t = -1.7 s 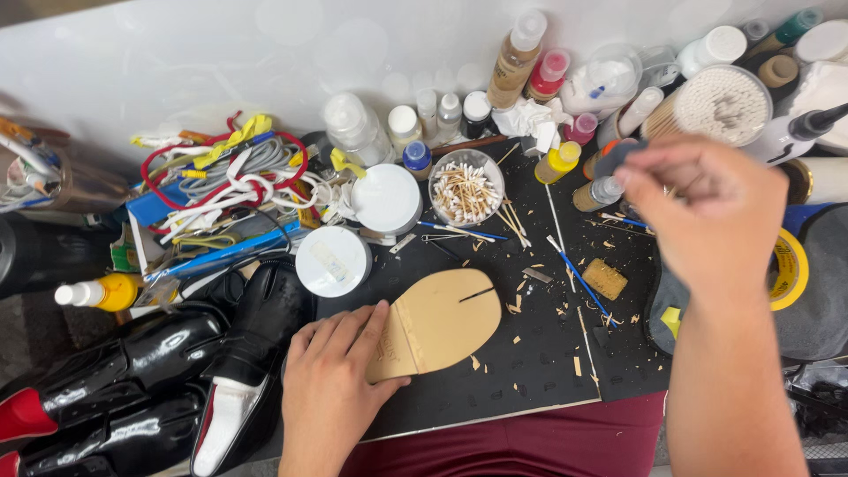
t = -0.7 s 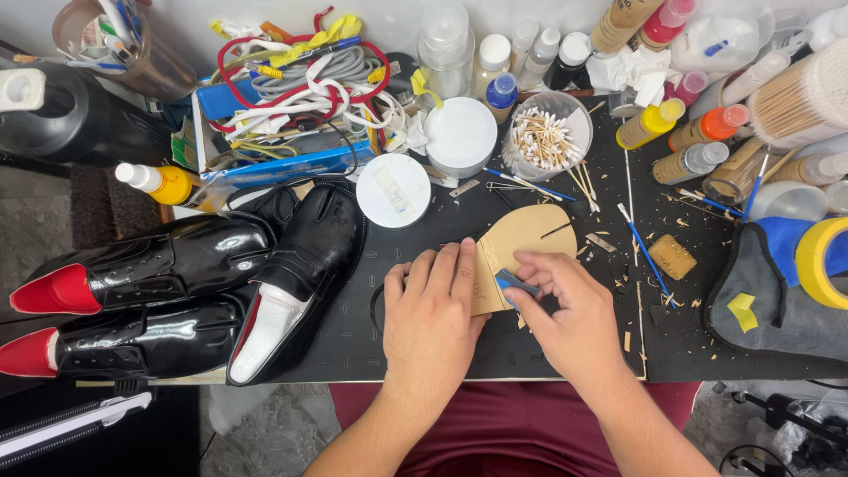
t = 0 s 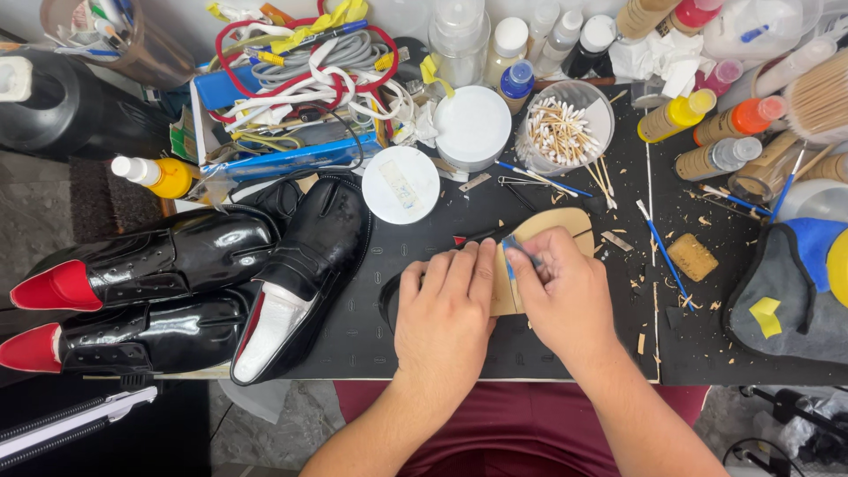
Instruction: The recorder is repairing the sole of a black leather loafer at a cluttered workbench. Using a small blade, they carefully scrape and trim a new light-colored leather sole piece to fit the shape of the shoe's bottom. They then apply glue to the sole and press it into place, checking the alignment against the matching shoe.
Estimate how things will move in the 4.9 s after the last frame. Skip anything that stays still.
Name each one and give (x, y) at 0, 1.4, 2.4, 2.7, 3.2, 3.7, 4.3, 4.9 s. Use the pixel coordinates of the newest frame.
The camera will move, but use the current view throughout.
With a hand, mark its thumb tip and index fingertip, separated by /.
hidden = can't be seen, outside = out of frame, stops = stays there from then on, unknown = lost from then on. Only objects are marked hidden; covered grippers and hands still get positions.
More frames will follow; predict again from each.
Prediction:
small blue sandpaper piece: (513, 257) (523, 289) (530, 292) (512, 234) (565, 265) (542, 272) (541, 279) (544, 257)
left hand: (485, 314)/(484, 240) (490, 309)/(489, 235) (485, 303)/(482, 229) (483, 303)/(482, 229) (527, 333)/(477, 235) (497, 268)/(511, 239) (528, 293)/(510, 276) (513, 301)/(496, 251)
right hand: (512, 257)/(527, 260) (522, 278)/(534, 282) (523, 289)/(536, 292) (514, 229)/(525, 228) (569, 261)/(575, 252) (549, 285)/(557, 280) (547, 293)/(556, 255) (553, 258)/(575, 222)

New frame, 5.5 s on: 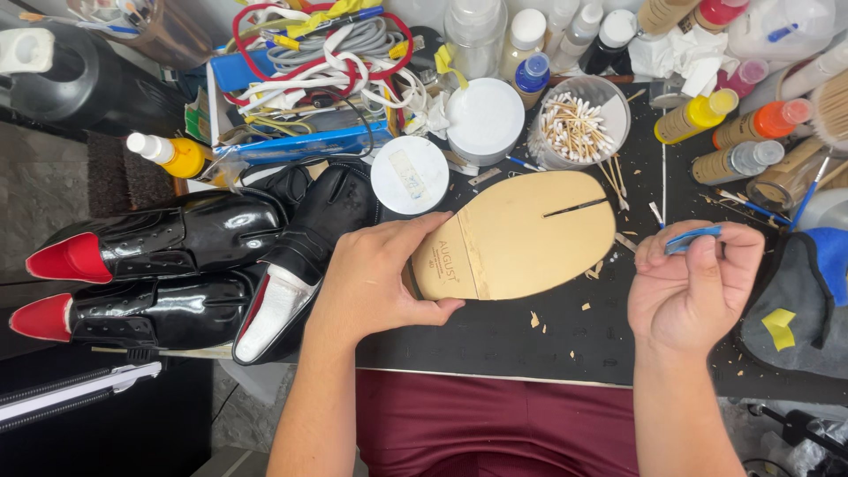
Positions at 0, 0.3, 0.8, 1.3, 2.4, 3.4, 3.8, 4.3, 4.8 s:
black loafer with tan split-toe sole: (490, 246) (509, 245) (512, 242) (502, 261) (496, 264) (501, 272) stops
small blue sandpaper piece: (692, 240) (652, 242) (589, 247) (529, 251) (640, 180) stops
small blade with yellow tape grip: hidden hidden hidden hidden hidden (540, 236) (529, 235) (522, 235) (522, 238)
left hand: (457, 306)/(446, 215) (462, 308)/(453, 215) (475, 304)/(457, 216) (481, 308)/(485, 223) (454, 312)/(460, 224) (481, 317)/(494, 224) stops
right hand: (705, 239)/(707, 247) (640, 242)/(651, 233) (621, 237)/(647, 222) (535, 252)/(544, 230) (567, 287)/(571, 257) (552, 240)/(542, 230) (537, 239)/(529, 226) (539, 246)/(535, 244) (539, 260)/(527, 243)

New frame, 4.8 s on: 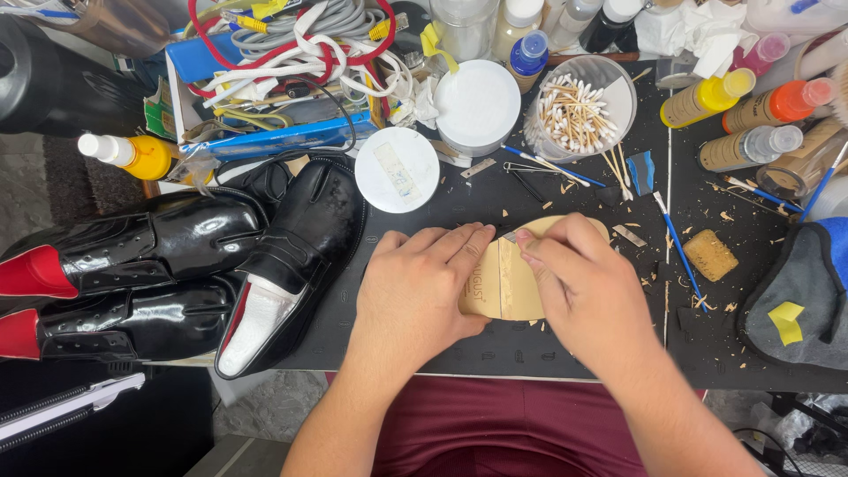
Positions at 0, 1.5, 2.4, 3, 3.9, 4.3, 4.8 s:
small blade with yellow tape grip: (514, 237) (514, 248) (517, 252) (514, 255) (519, 271) (588, 249) (575, 242)
left hand: (477, 323)/(487, 228) (483, 320)/(486, 225) (483, 317)/(483, 222) (484, 317)/(481, 224) (480, 320)/(483, 228) (457, 326)/(494, 240) (479, 319)/(357, 258)
right hand: (533, 260)/(520, 243) (518, 267)/(516, 247) (520, 272)/(520, 250) (515, 272)/(516, 256) (521, 284)/(524, 275) (590, 256)/(590, 250) (578, 253)/(578, 245)

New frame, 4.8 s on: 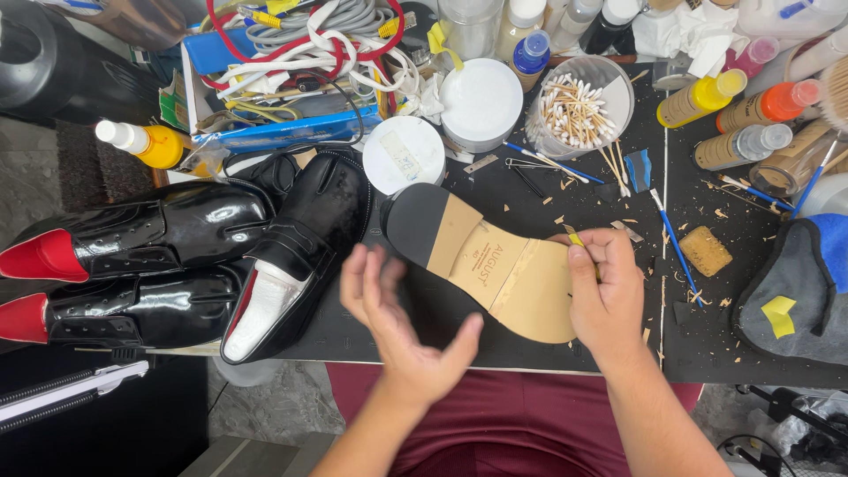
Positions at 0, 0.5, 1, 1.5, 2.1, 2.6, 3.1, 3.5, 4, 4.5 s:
black loafer with tan split-toe sole: (488, 261) (485, 275) (499, 246) (495, 244) (496, 246) (508, 238) stops
small blade with yellow tape grip: (574, 237) (560, 267) (546, 289) (544, 284) (538, 282) (549, 270) (553, 263) (549, 261) (552, 268) (554, 270)
left hand: (481, 309)/(363, 246) (509, 328)/(433, 236) (502, 284)/(449, 201) (532, 305)/(436, 197) (531, 303)/(439, 197) (540, 288)/(458, 181) (542, 284)/(453, 173) (543, 289)/(454, 177) stops
right hand: (577, 248)/(577, 241) (566, 285)/(565, 273) (552, 298)/(558, 290) (555, 293)/(555, 281) (551, 289)/(548, 274) (566, 275)/(562, 270) (572, 267)/(565, 262) (568, 269)/(560, 262) (573, 271)/(564, 266) (576, 275)/(565, 268)

